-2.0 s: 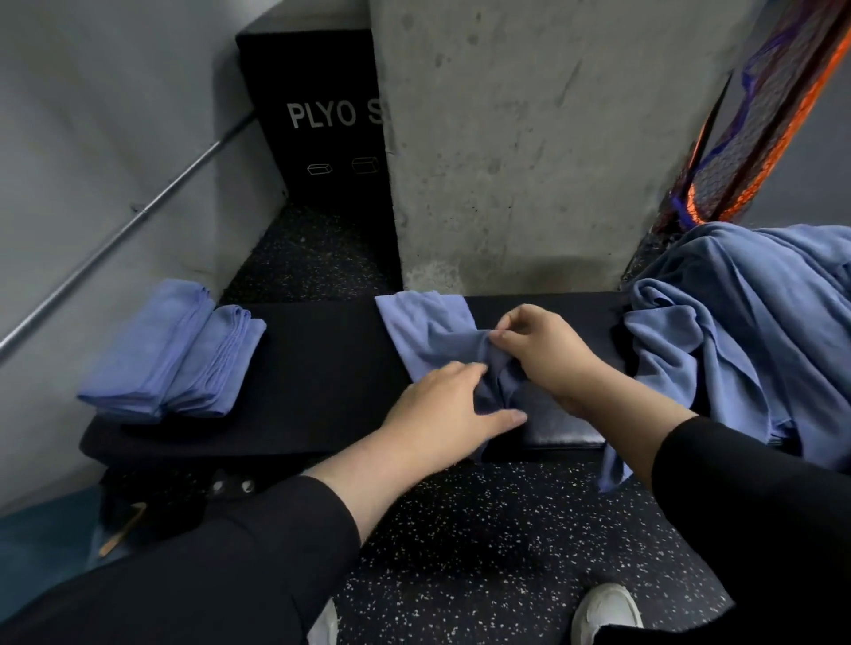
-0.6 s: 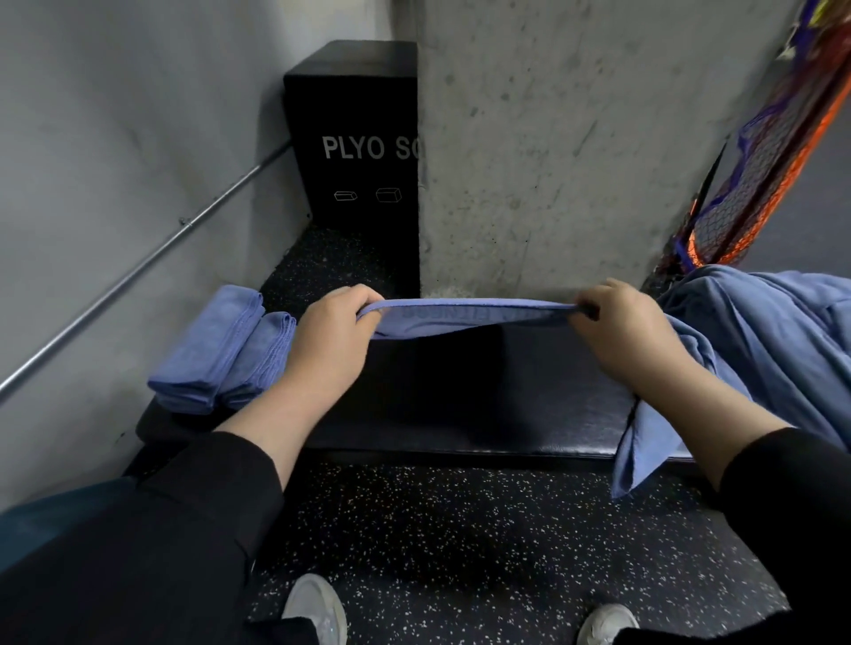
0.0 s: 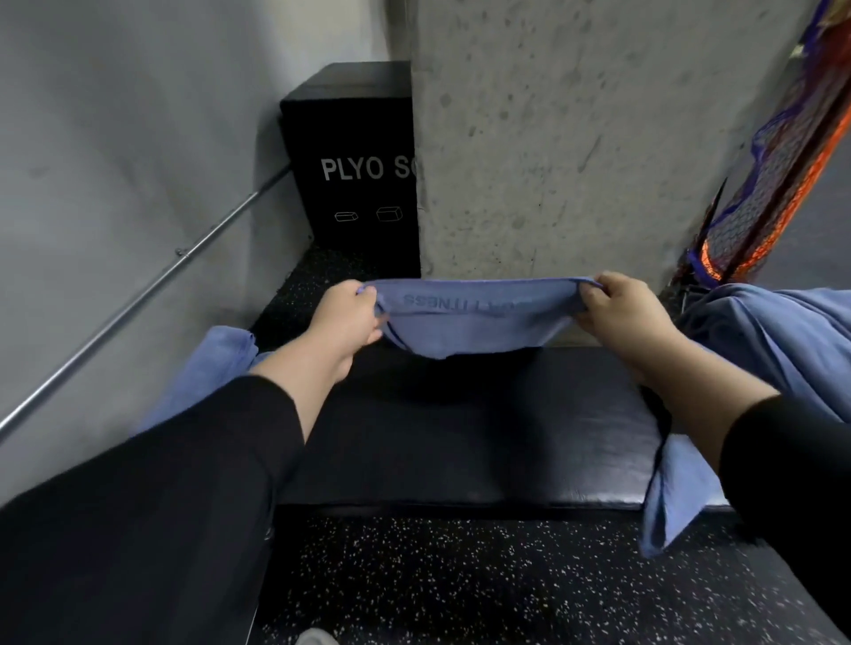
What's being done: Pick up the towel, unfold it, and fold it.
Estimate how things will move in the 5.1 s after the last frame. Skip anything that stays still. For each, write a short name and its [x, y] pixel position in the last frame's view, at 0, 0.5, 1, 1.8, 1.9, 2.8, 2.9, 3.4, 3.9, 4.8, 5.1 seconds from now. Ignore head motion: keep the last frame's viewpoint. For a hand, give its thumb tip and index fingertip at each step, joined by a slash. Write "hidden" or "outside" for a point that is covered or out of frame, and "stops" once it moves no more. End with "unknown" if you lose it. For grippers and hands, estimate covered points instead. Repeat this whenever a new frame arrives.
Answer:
blue microfiber towel: [479, 317] [484, 266] [480, 404] [483, 446] [478, 438] [485, 451] [486, 449] [482, 416] [482, 443] [483, 455] [483, 455]
left hand: [370, 283]/[387, 289] [365, 206]/[375, 214] [372, 408]/[367, 432] [362, 385]/[361, 416] [359, 373]/[357, 404] [387, 425]/[367, 450] [388, 435]/[368, 459] [372, 341]/[380, 369] [391, 378]/[382, 406] [385, 376]/[375, 402] [380, 363]/[371, 386]
right hand: [587, 288]/[587, 310] [611, 202]/[605, 225] [579, 434]/[609, 454] [577, 376]/[584, 405] [566, 363]/[567, 389] [560, 418]/[581, 445] [563, 432]/[583, 457] [565, 335]/[546, 356] [544, 386]/[547, 405] [560, 365]/[560, 375] [560, 354]/[564, 368]

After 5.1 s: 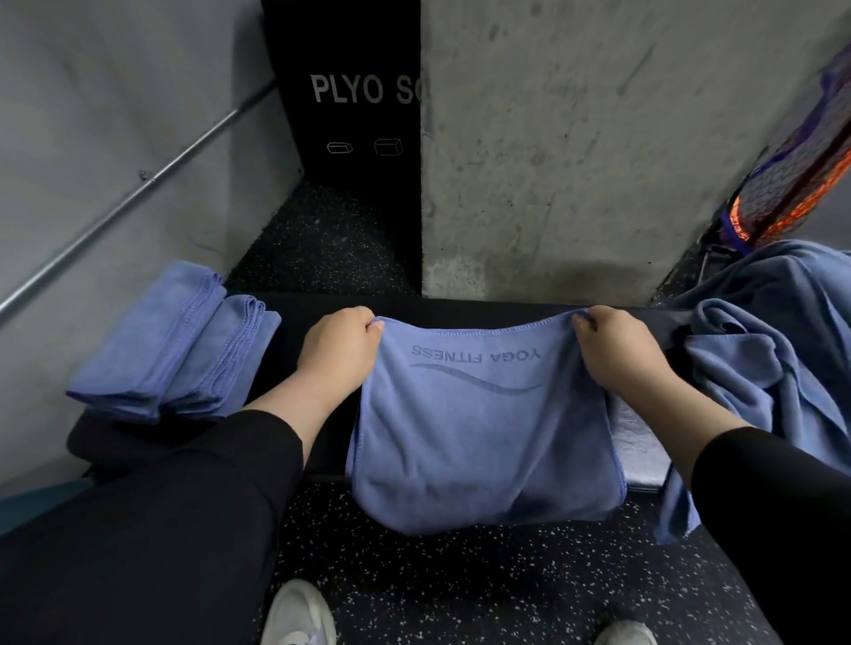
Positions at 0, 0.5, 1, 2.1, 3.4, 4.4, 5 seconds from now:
blue microfiber towel: [484, 423] [485, 427] [484, 425] [526, 383] [501, 364] [507, 367] [501, 372]
left hand: [370, 314]/[359, 341] [377, 332]/[390, 305] [369, 335]/[366, 337] [340, 257]/[351, 285] [370, 370]/[378, 373] [412, 376]/[413, 352] [368, 406]/[372, 394]
right hand: [581, 313]/[582, 330] [556, 349]/[556, 319] [577, 352]/[589, 344] [727, 228]/[716, 231] [458, 402]/[456, 361] [455, 405]/[442, 385] [486, 423]/[472, 379]

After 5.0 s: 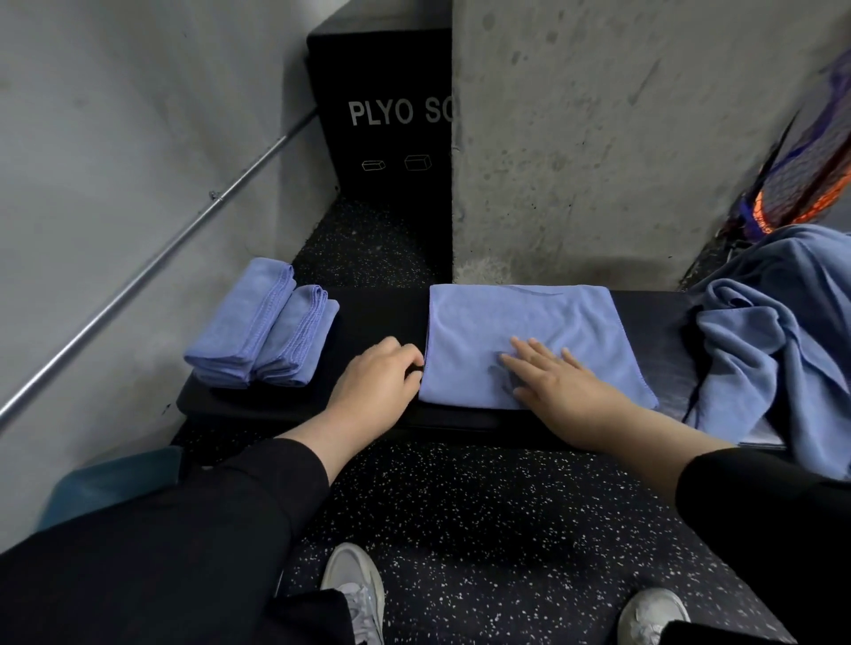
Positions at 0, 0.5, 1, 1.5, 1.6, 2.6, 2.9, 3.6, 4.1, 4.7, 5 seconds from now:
blue microfiber towel: [529, 342] [526, 348] [521, 349] [523, 392] [523, 386] [506, 368] [519, 347] [523, 344] [511, 344] [517, 334] [521, 359]
left hand: [417, 372]/[420, 363] [427, 399]/[429, 397] [406, 392]/[409, 409] [396, 350]/[404, 360] [396, 340]/[409, 343] [442, 371]/[451, 348] [448, 402]/[437, 375] [451, 350]/[459, 332] [452, 397]/[461, 394] [467, 412]/[467, 372] [475, 367]/[457, 378]
right hand: [518, 384]/[504, 350] [622, 420]/[615, 396] [635, 393]/[624, 391] [646, 351]/[632, 344] [636, 339]/[626, 332] [514, 372]/[515, 341] [519, 351]/[519, 321] [484, 384]/[493, 377] [529, 354]/[538, 360] [527, 385]/[535, 396] [556, 359]/[571, 382]

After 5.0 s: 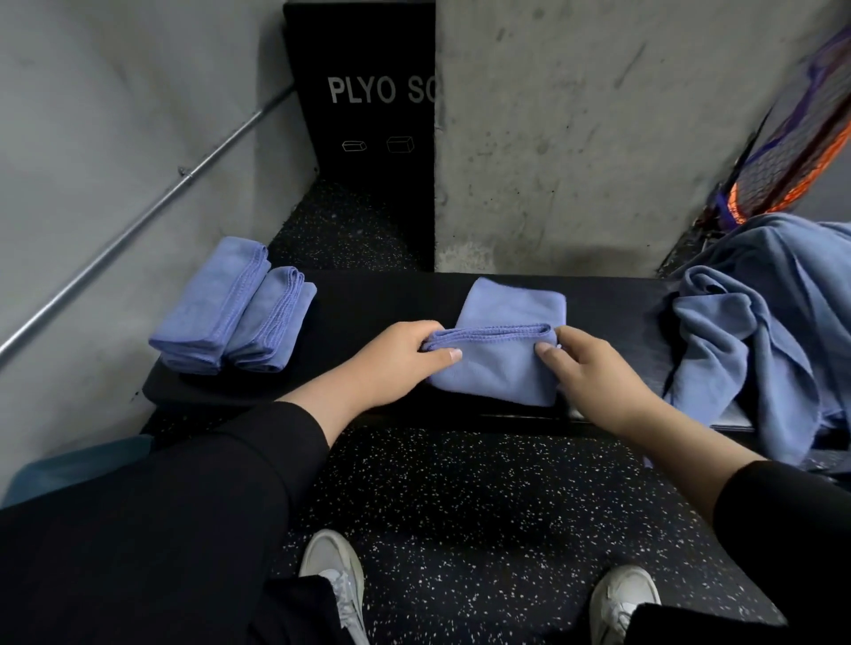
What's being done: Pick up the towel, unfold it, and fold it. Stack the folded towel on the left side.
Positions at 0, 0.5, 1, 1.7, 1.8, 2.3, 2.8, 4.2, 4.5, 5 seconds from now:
blue microfiber towel: [501, 343] [499, 352] [496, 342] [494, 345] [496, 345] [498, 344] [495, 351] [442, 325] [406, 325] [346, 317]
left hand: [455, 351]/[437, 362] [464, 334]/[470, 334] [456, 310]/[444, 302] [472, 345]/[467, 305] [465, 340]/[464, 309] [471, 364]/[459, 365] [467, 334]/[455, 336] [420, 324]/[405, 317] [377, 341]/[373, 341] [298, 344]/[291, 357]
right hand: [536, 344]/[551, 366] [539, 331]/[542, 340] [526, 313]/[548, 323] [527, 348]/[517, 312] [534, 351]/[520, 320] [535, 366]/[538, 358] [527, 349]/[534, 325] [474, 300]/[468, 299] [431, 283]/[436, 286] [346, 282]/[349, 285]

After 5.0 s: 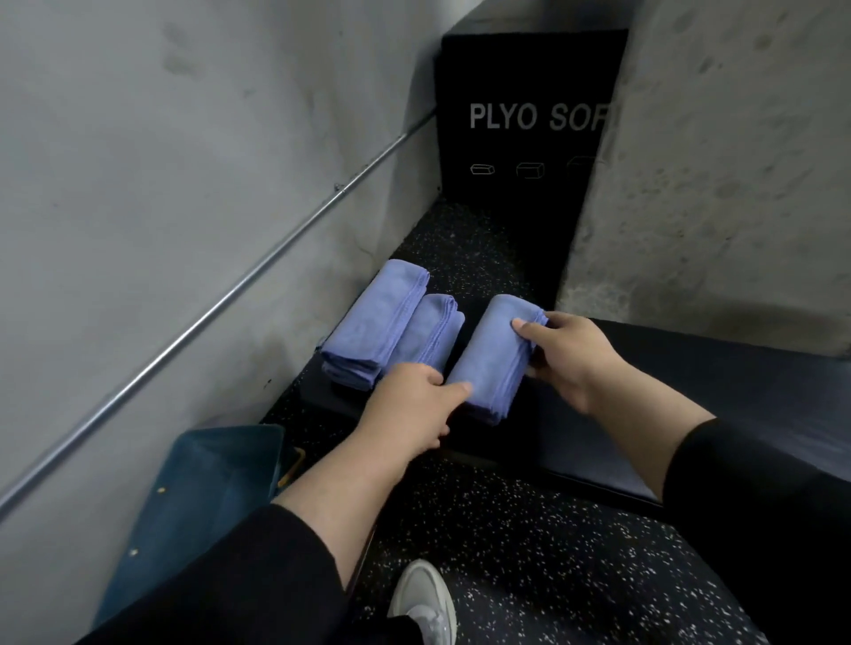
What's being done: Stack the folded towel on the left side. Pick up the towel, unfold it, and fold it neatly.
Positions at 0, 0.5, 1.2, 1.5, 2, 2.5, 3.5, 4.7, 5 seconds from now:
blue microfiber towel: [497, 356] [470, 352] [480, 356] stops
blue microfiber towel: outside outside outside outside outside outside [775, 410] [759, 399] [783, 367]
left hand: [466, 385]/[451, 394] [472, 402]/[458, 401] [606, 346]/[596, 322] [771, 406]/[748, 384] [825, 447]/[794, 425] [717, 430]/[714, 412] [734, 438]/[724, 415] [672, 334]/[649, 351] [690, 303]/[660, 255]
right hand: [514, 324]/[512, 325] [478, 326]/[503, 316] [655, 357]/[654, 350] outside outside [772, 407]/[753, 395] [822, 466]/[808, 422] outside/[850, 397] outside

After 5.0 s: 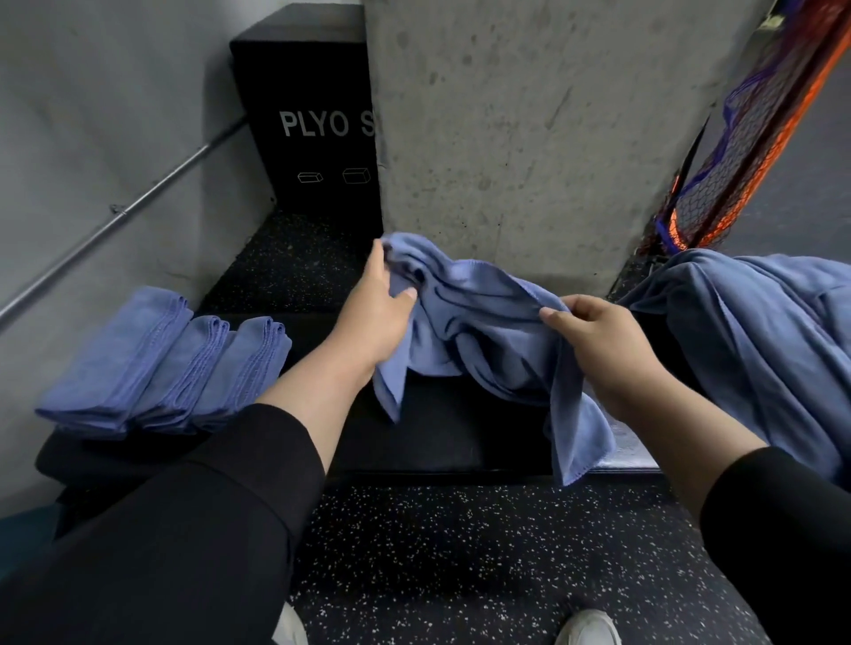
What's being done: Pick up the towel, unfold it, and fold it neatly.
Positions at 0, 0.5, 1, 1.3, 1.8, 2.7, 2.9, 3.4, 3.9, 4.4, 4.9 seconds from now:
blue microfiber towel: [485, 330] [502, 372] [465, 361] [469, 385] [476, 387] [447, 341] [437, 311] [432, 284] [448, 207] [455, 277] [460, 391]
left hand: [410, 288]/[388, 248] [479, 326]/[492, 345] [380, 291]/[404, 293] [421, 311]/[425, 296] [459, 320]/[448, 348] [386, 246]/[378, 295] [327, 239]/[330, 288] [305, 249]/[327, 266] [342, 137]/[367, 133] [324, 251]/[326, 280] [351, 428]/[324, 453]
right hand: [541, 309]/[538, 316] [492, 374]/[475, 358] [501, 378]/[510, 372] [473, 338]/[470, 351] [478, 320]/[483, 351] [493, 380]/[511, 380] [524, 337]/[554, 345] [560, 258]/[539, 270] [589, 135]/[572, 125] [585, 242]/[587, 273] [573, 432]/[603, 451]

